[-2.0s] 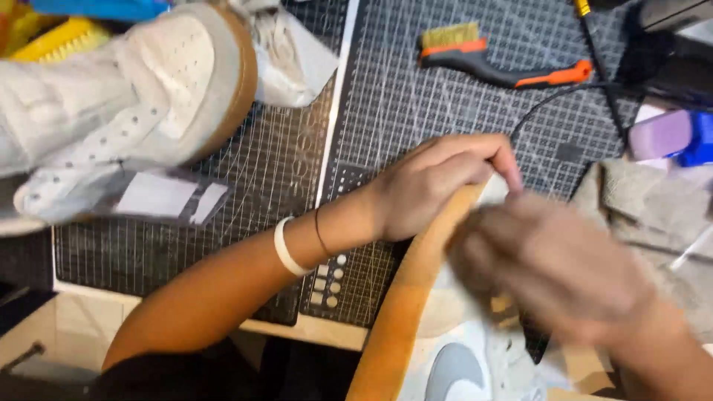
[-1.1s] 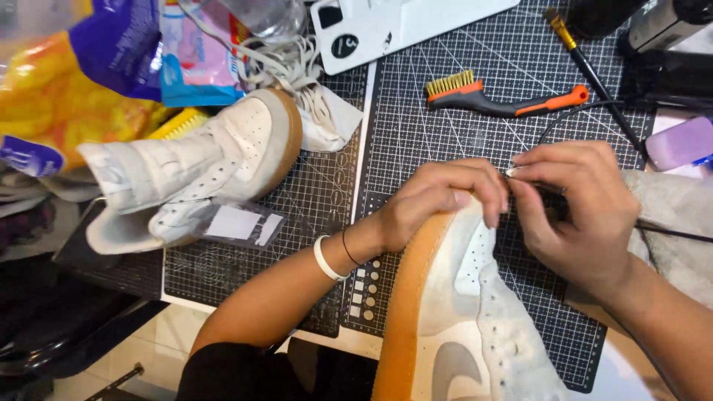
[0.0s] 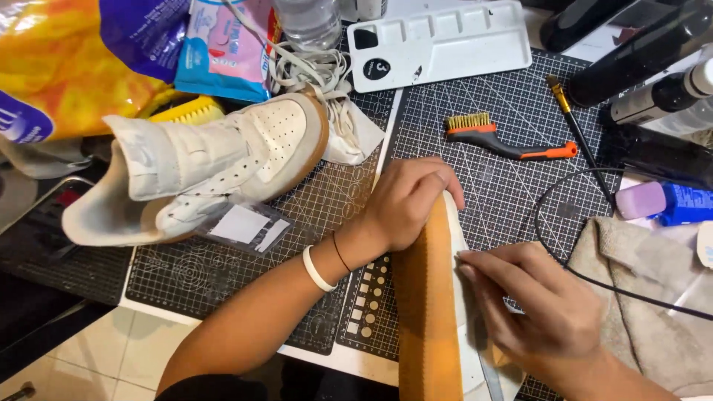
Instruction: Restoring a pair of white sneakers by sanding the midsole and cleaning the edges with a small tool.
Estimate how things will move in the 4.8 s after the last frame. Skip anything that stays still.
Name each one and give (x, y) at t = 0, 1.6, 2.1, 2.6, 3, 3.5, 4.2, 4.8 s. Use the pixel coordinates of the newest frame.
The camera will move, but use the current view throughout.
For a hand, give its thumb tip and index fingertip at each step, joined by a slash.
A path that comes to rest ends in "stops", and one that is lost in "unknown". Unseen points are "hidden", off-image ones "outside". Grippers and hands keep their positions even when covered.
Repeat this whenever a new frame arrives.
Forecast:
white sneaker with gum sole: (446, 317) (387, 317) (378, 302) (388, 347) (413, 329) (421, 294) (424, 291) (454, 292)
small thin metal tool: (459, 258) hidden hidden hidden (430, 261) (434, 249) (434, 261) hidden
left hand: (440, 176)/(459, 208) (410, 236)/(431, 270) (394, 242)/(414, 275) (423, 210)/(434, 234) (436, 211)/(452, 222) (442, 201)/(462, 207) (450, 199)/(460, 206) (463, 199)/(470, 205)

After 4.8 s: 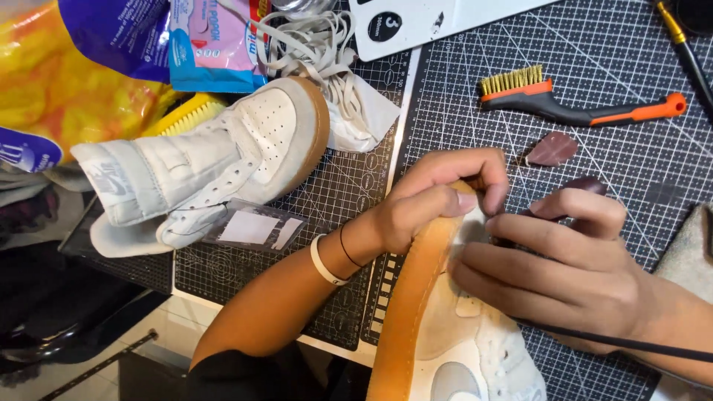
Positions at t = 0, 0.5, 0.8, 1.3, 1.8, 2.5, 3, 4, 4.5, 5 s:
white sneaker with gum sole: (451, 334) (473, 348) (466, 350) (464, 350) (465, 351) (463, 351) (463, 353) (477, 356) (467, 357) (424, 364)
left hand: (469, 207)/(483, 211) (489, 210)/(496, 212) (482, 209)/(491, 214) (483, 211)/(492, 215) (483, 211)/(492, 216) (483, 211)/(490, 213) (484, 214)/(495, 215) (493, 209)/(505, 213) (478, 214)/(496, 212) (451, 235)/(470, 234)
right hand: (496, 273)/(460, 265) (493, 277)/(474, 279) (489, 280)/(469, 280) (481, 284)/(472, 283) (483, 276)/(470, 283) (473, 280)/(469, 281) (476, 286)/(473, 288) (481, 274)/(477, 289) (541, 279)/(506, 258) (573, 176)/(530, 137)

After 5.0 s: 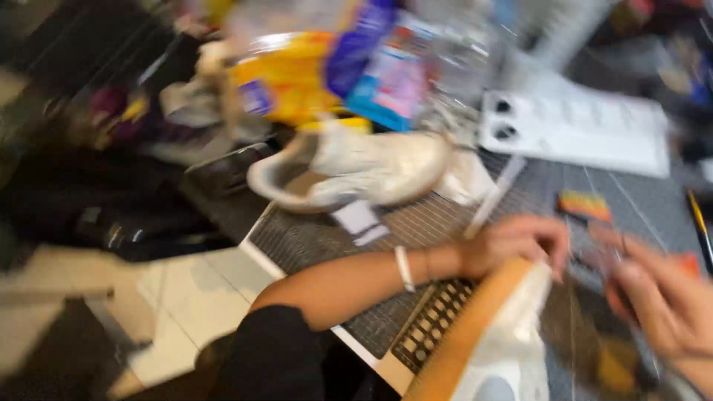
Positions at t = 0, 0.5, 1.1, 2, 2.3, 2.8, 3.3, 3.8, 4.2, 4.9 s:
white sneaker with gum sole: (496, 351) (489, 322) (548, 337) (540, 323) (543, 324) stops
small thin metal tool: hidden hidden (561, 308) (543, 307) (552, 298) (551, 300) (554, 298) stops
left hand: (555, 259)/(564, 267) (527, 261)/(533, 276) (567, 243)/(576, 252) stops

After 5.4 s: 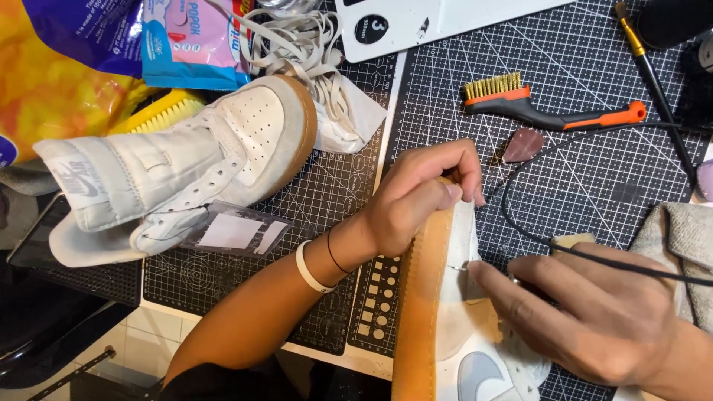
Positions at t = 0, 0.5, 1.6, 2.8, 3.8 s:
white sneaker with gum sole: (455, 329) (456, 331) (463, 331) (465, 332) (470, 327)
right hand: (473, 299)/(481, 276) (478, 298)/(485, 278) (484, 296)/(488, 274) (493, 323)/(487, 274) (497, 328)/(494, 279)

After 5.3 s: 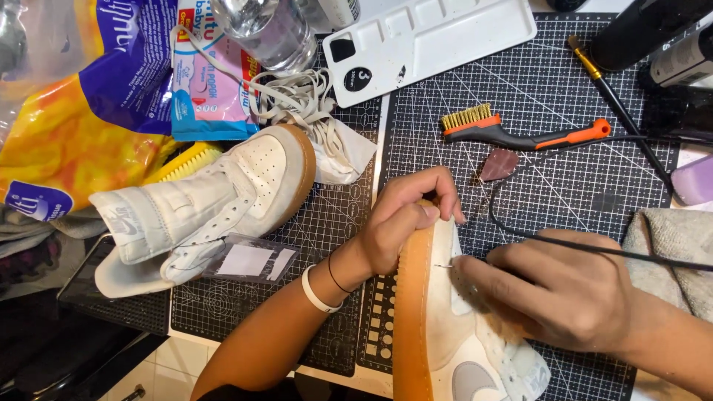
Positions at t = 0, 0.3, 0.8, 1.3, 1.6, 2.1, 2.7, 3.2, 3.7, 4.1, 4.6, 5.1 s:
small thin metal tool: (444, 266) (445, 271) (453, 287) (451, 281) (450, 295) (456, 260) (461, 271) (460, 277) (464, 294) (462, 283) (457, 283) (464, 299)
right hand: (461, 290)/(465, 272) (464, 297)/(466, 277) (472, 299)/(466, 281) (473, 303)/(467, 278) (460, 300)/(466, 288) (473, 293)/(473, 269) (469, 281)/(487, 274) (470, 280)/(493, 276) (476, 304)/(488, 285) (470, 290)/(492, 281) (467, 298)/(485, 284) (477, 303)/(487, 285)

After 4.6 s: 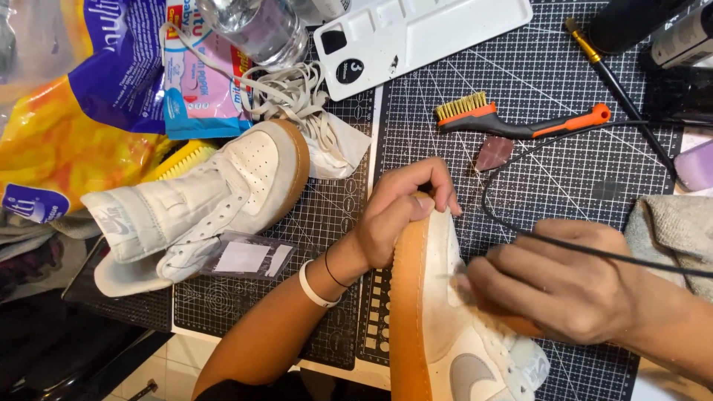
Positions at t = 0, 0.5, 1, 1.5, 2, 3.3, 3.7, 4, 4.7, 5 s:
white sneaker with gum sole: (450, 331) (455, 334) (460, 338) (468, 345) outside (445, 340) (467, 298) (460, 290) stops
small thin metal tool: (448, 276) (455, 292) (467, 288) (493, 255) (524, 227) (521, 391) (529, 387) (520, 373) hidden hidden
left hand: (426, 208)/(438, 211) (428, 209)/(440, 212) (432, 210)/(446, 211) (436, 213)/(452, 217) outside/(484, 356) outside outside/(482, 378) outside/(472, 375) (489, 398)/(475, 372) (488, 399)/(478, 373)
right hand: (458, 291)/(477, 277) (468, 296)/(479, 278) (468, 284)/(492, 279) (500, 256)/(503, 252) (542, 235)/(527, 218) (570, 397)/(535, 388) (553, 400)/(542, 386) (544, 387)/(529, 376) (527, 392)/(510, 375) outside/(514, 386)

